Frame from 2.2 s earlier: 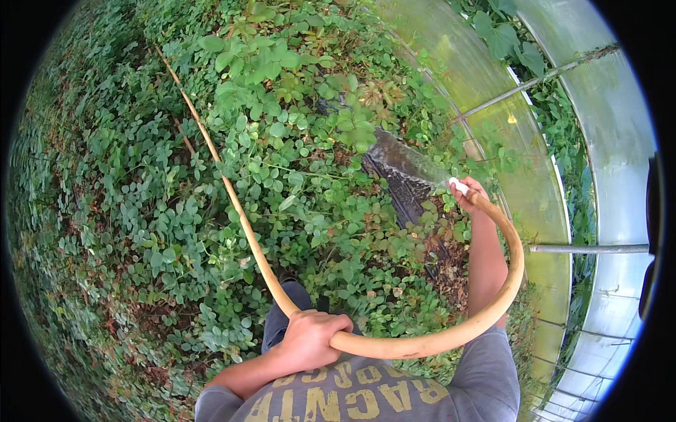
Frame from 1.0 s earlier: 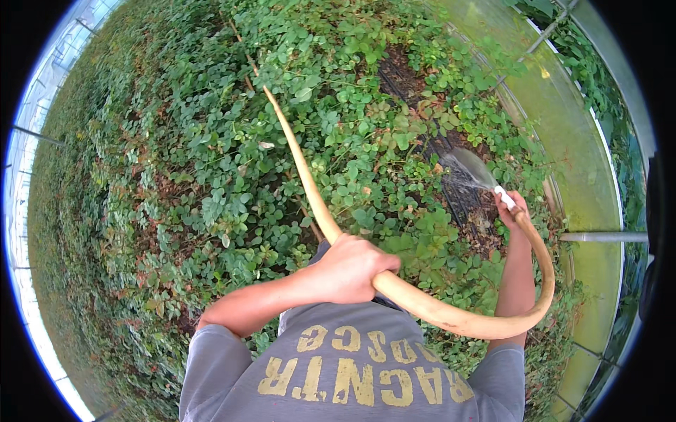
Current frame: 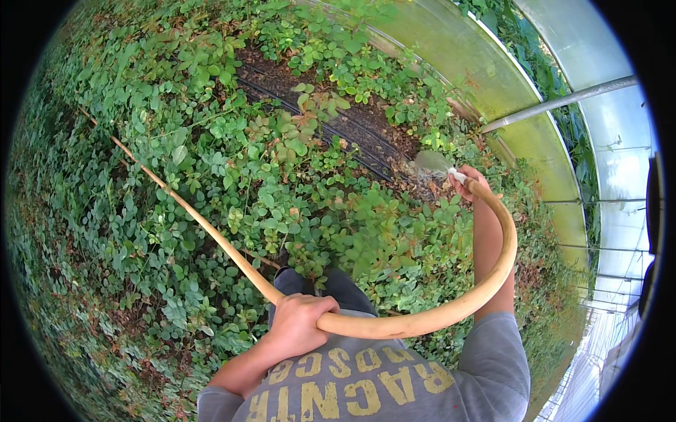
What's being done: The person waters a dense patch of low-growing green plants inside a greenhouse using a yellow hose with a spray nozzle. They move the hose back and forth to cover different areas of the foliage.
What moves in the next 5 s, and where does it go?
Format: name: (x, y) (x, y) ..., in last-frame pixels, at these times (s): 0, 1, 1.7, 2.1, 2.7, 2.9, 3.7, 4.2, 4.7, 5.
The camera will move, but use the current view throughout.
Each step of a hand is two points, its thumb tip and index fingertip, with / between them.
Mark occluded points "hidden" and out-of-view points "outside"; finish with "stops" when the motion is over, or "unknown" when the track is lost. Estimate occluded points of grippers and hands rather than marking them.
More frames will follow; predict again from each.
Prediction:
yellow hose with white spray nozzle: (407, 326) (467, 339) (468, 326) (467, 321) (474, 324) (475, 319) (475, 323) (465, 329) (466, 324) (471, 335)
left hand: (328, 321)/(333, 316) (458, 343)/(463, 340) (452, 340)/(455, 337) (451, 337)/(456, 332) (449, 340)/(453, 337) (446, 341)/(449, 338) (443, 344)/(446, 341) (451, 337)/(456, 333) (458, 341)/(462, 337) (463, 343)/(466, 340)
right hand: (465, 183)/(461, 178) (500, 232)/(496, 233) (488, 208)/(484, 209) (490, 214)/(488, 215) (472, 196)/(468, 198) (468, 188)/(463, 191) (451, 173)/(444, 176) (490, 225)/(487, 223) (485, 230)/(483, 231) (491, 231)/(488, 231)

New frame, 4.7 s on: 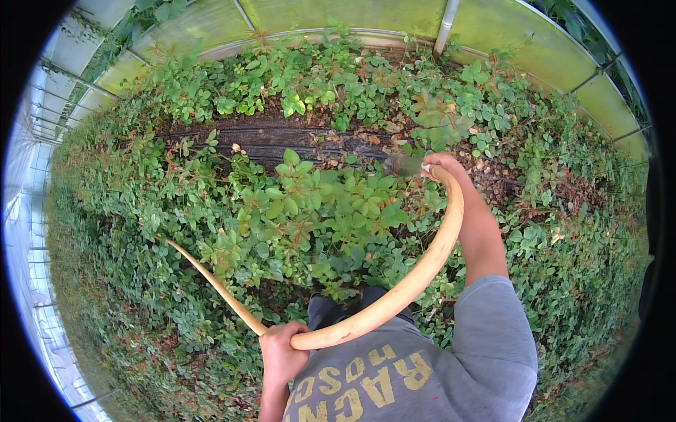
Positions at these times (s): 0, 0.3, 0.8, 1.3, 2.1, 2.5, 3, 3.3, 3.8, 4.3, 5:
yellow hose with white spray nozzle: (380, 312) (395, 329) (389, 348) (384, 364) (496, 334) (490, 330) (485, 326) (495, 332) (487, 338) (494, 329) (492, 334)
left hand: (305, 338)/(305, 334) (319, 343)/(320, 339) (312, 355)/(313, 353) (305, 372)/(307, 370) (466, 362)/(469, 358) (462, 369)/(466, 364) (453, 369)/(456, 365) (460, 361)/(464, 357) (444, 380)/(447, 378) (454, 362)/(457, 357) (449, 372)/(450, 371)
right hand: (423, 159)/(422, 162) (428, 157)/(427, 159) (455, 168)/(453, 169) (451, 158)/(445, 160) (519, 177)/(515, 180) (505, 174)/(504, 174) (498, 170)/(498, 166) (529, 186)/(530, 183) (446, 144)/(446, 149) (522, 177)/(522, 174) (469, 155)/(466, 158)

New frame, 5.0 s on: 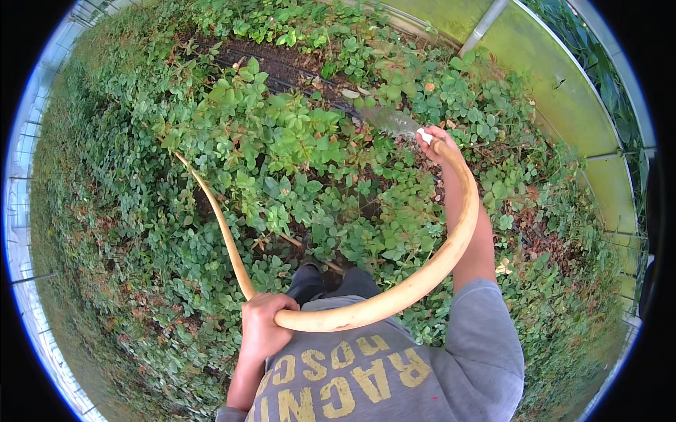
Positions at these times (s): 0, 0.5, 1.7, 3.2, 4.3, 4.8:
yellow hose with white spray nozzle: (372, 310) (380, 314) (406, 315) (392, 338) (455, 348) (478, 352)
left hand: (293, 313)/(293, 310) (298, 312)/(297, 308) (322, 314)/(324, 310) (293, 319)/(295, 317) (413, 353)/(417, 354) (452, 377)/(457, 375)
right hand: (429, 130)/(425, 133) (429, 130)/(426, 134) (471, 171)/(468, 173) (512, 197)/(511, 195) (547, 244)/(545, 243) (549, 239)/(548, 236)

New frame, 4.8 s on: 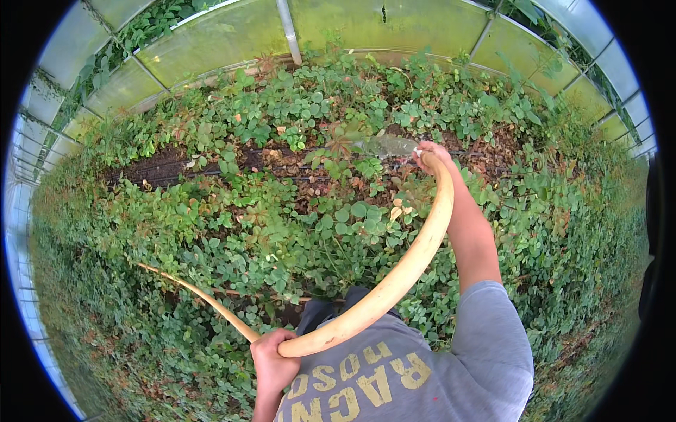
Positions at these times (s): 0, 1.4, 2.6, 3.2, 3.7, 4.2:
yellow hose with white spray nozzle: (364, 312) (385, 320) (347, 323) (350, 330) (383, 323) (502, 293)
left hand: (297, 344)/(295, 340) (307, 342)/(304, 339) (265, 330)/(257, 326) (267, 325)/(260, 321) (297, 319)/(293, 316) (449, 301)/(453, 297)
right hand: (427, 147)/(425, 146) (412, 141)/(411, 145) (390, 151)/(388, 148) (398, 152)/(394, 145) (428, 151)/(423, 145) (510, 159)/(506, 154)

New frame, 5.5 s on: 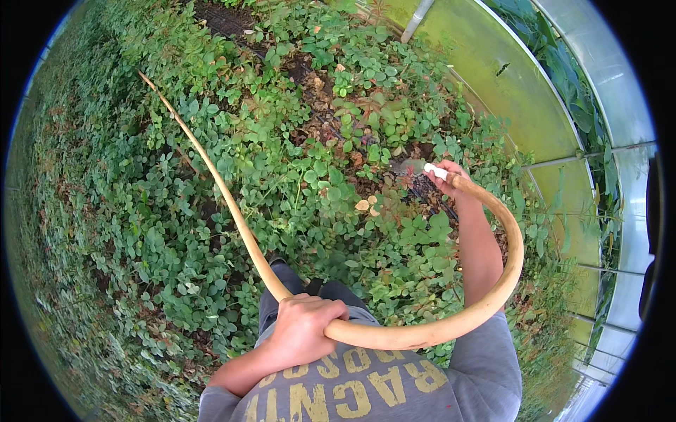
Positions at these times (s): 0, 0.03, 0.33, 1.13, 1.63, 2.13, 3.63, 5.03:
yellow hose with white spray nozzle: (420, 335) (421, 339) (415, 324) (406, 345) (404, 343) (406, 335) (417, 332) (339, 305)
left hand: (335, 326)/(340, 321) (335, 327)/(340, 322) (327, 324)/(331, 317) (338, 322)/(347, 318) (344, 326)/(351, 322) (355, 319)/(363, 313) (340, 320)/(348, 315) (216, 281)/(212, 272)
right hand: (437, 161)/(428, 166) (435, 157)/(425, 163) (435, 153)/(426, 158) (470, 182)/(461, 183) (469, 188)/(460, 190) (490, 254)/(493, 246) (486, 222)/(479, 222) (418, 114)/(412, 119)

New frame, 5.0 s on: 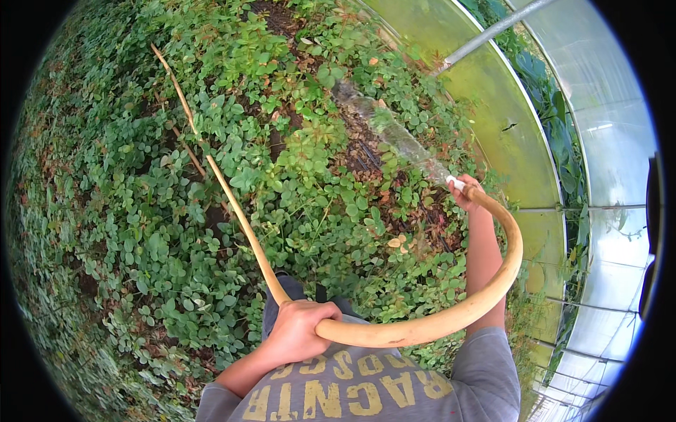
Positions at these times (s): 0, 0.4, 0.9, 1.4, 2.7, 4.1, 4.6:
yellow hose with white spray nozzle: (412, 332) (404, 355) (403, 365) (433, 391) outside (450, 401) (431, 384)
left hand: (332, 329)/(334, 322) (334, 333)/(338, 325) (360, 349)/(367, 346) (429, 382)/(437, 381) (463, 374)/(472, 372) (433, 378)/(443, 367) (424, 371)/(426, 368)
right hand: (458, 175)/(450, 176) (462, 205)/(456, 204) (479, 262)/(478, 257) (474, 279)/(466, 278) (485, 274)/(476, 273) (493, 287)/(487, 288) (490, 285)/(487, 284)

